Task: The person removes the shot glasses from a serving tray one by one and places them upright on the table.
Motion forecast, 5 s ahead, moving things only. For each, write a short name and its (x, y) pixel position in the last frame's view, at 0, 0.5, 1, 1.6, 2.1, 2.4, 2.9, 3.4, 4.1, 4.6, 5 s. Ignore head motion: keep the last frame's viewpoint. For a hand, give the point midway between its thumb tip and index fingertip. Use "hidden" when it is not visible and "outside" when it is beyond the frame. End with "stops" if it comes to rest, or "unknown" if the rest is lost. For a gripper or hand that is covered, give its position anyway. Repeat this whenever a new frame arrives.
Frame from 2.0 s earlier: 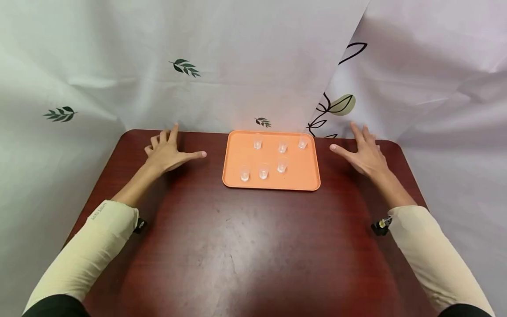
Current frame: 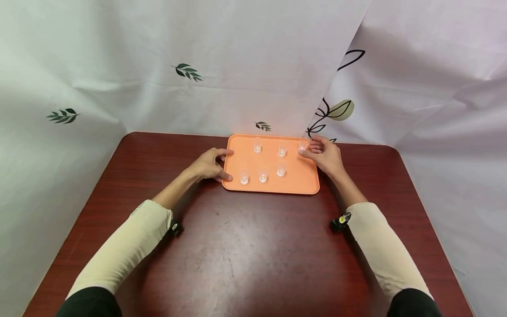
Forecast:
clear shot glass: (303, 147) (304, 145) (304, 146) (323, 143) (330, 144) stops
right hand: (303, 143) (300, 142) (300, 142) (320, 138) (329, 138) (330, 138) (331, 139) (335, 145) (321, 155) (299, 164) (282, 170)

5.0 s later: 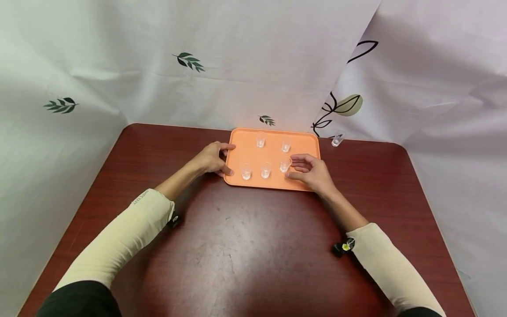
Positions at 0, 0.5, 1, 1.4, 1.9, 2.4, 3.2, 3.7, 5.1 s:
clear shot glass: (285, 166) (286, 164) (287, 164) (301, 162) (323, 155) (339, 152) (354, 147) (356, 144) (355, 141)
right hand: (286, 166) (281, 164) (281, 164) (297, 161) (320, 152) (338, 146) (353, 141) (355, 138) (355, 149)

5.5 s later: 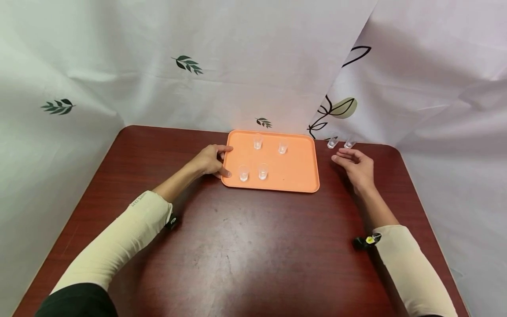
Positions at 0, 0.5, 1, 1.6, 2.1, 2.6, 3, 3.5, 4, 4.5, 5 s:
clear shot glass: (263, 173) (263, 173) (263, 173) (264, 172) (264, 172) (280, 170) (298, 167) (320, 159) (339, 157) (353, 154) (362, 150)
right hand: (334, 153) (312, 157) (282, 166) (261, 172) (260, 172) (276, 170) (297, 165) (320, 156) (340, 154) (354, 152) (366, 148)

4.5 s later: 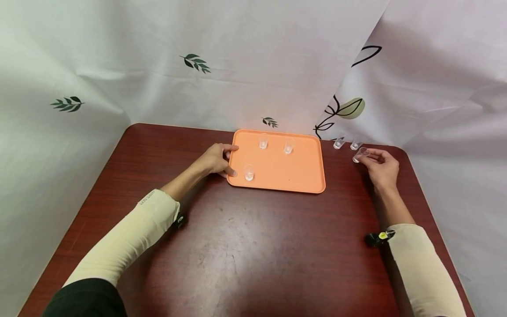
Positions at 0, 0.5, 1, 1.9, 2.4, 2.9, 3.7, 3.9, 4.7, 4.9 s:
clear shot glass: (360, 155) (369, 151) (374, 147) stops
right hand: (361, 153) (374, 149) (378, 144) (381, 151) (373, 158) (351, 158) (314, 150) (307, 149) (290, 145) (287, 144)

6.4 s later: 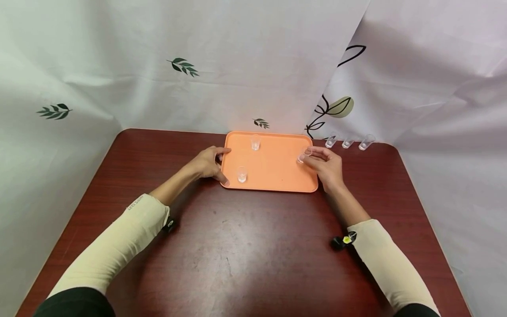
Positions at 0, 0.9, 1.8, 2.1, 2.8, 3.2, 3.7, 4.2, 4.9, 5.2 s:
clear shot glass: (304, 156) (342, 156) (366, 154) (369, 153) stops
right hand: (302, 153) (342, 152) (368, 151) (371, 150) (375, 152) (375, 159) (354, 162) (318, 162) (284, 166) (270, 167)

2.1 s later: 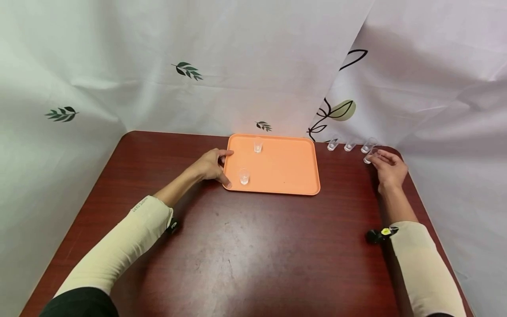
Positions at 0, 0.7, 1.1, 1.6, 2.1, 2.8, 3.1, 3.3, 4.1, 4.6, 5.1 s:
clear shot glass: (245, 177) (245, 177) (245, 177) (245, 177) (245, 177) (245, 177) (245, 177) (245, 177) (245, 176) (252, 176) (272, 175)
right hand: (373, 153) (377, 155) (378, 162) (356, 164) (320, 164) (286, 168) (272, 169) (263, 171) (239, 176) (246, 176) (268, 174)

